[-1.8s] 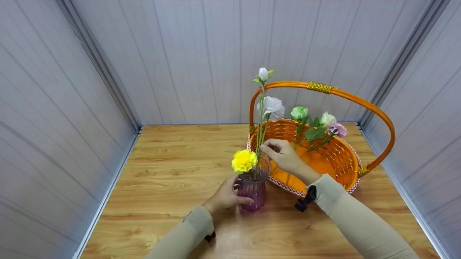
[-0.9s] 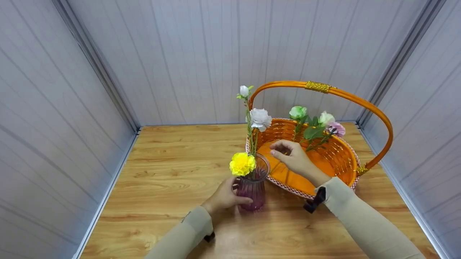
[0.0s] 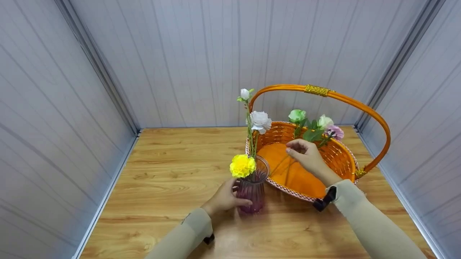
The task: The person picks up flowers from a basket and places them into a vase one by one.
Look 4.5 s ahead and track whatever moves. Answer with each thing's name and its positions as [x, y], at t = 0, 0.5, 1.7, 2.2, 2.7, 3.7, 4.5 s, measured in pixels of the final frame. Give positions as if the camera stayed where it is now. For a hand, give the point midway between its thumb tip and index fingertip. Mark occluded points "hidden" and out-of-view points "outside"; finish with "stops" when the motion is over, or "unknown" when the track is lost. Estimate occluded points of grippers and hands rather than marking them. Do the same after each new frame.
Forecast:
green rose: [297, 118] [297, 118] [297, 118] [297, 118] [298, 117] [299, 109] [306, 101]
right hand: [284, 148] [291, 141] [288, 150] [287, 158] [285, 159] [290, 150] [292, 145]

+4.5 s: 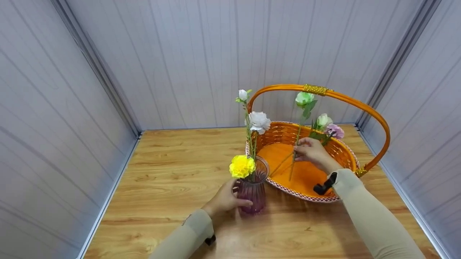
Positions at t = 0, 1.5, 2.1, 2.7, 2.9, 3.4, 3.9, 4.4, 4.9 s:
green rose: [305, 101] [338, 110] [359, 132] [365, 131] [365, 125] [381, 116] [390, 94] [362, 83] [340, 83]
right hand: [292, 145] [285, 147] [284, 149] [286, 150] [286, 150] [293, 143] [301, 138] [292, 139] [281, 141]

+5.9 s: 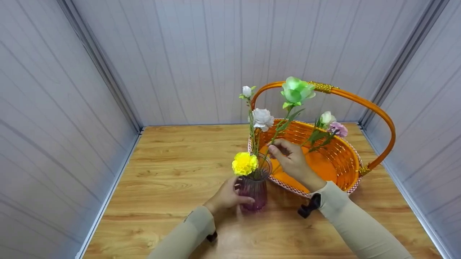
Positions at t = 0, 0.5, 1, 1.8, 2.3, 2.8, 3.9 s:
green rose: [296, 94] [300, 104] [275, 111] [278, 126] stops
right hand: [267, 147] [270, 141] [263, 147] [273, 153] [282, 152] [291, 147] [308, 148]

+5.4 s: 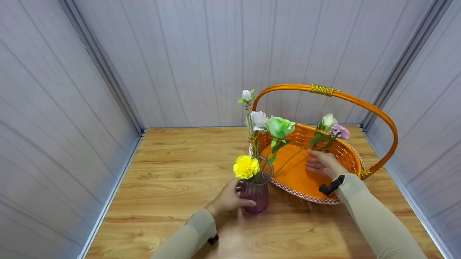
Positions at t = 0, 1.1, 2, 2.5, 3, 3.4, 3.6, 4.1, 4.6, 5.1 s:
pink carnation: [339, 132] [339, 132] [341, 127] [340, 128] [334, 123] [332, 122] [331, 118] [327, 116] [328, 114] [337, 112]
right hand: [308, 152] [310, 152] [314, 148] [313, 148] [306, 150] [303, 152] [301, 152] [294, 155] stops

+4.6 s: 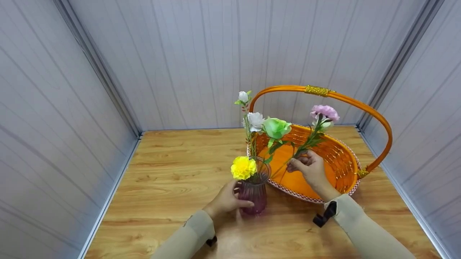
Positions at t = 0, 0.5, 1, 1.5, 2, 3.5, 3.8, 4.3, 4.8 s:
pink carnation: [324, 114] [332, 112] [355, 105] [369, 101] [318, 107] [296, 131] [305, 138] stops
right hand: [289, 158] [292, 157] [300, 148] [302, 142] [275, 156] [268, 172] [276, 174] [284, 172] [292, 164]

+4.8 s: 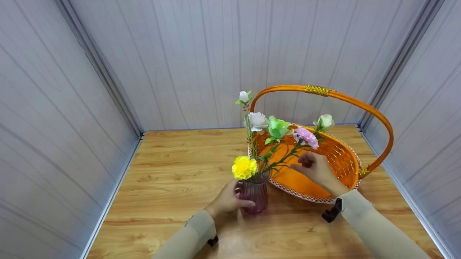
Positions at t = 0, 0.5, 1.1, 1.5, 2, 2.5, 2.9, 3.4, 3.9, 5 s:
cream white rose: [325, 123] [325, 123] [325, 123] [325, 123] [325, 123] [325, 123] [324, 122] [327, 119] [325, 111] [333, 97]
right hand: [293, 164] [299, 151] [298, 140] [295, 140] [293, 146] [292, 152] [294, 153] [299, 149] [304, 145] [312, 134]

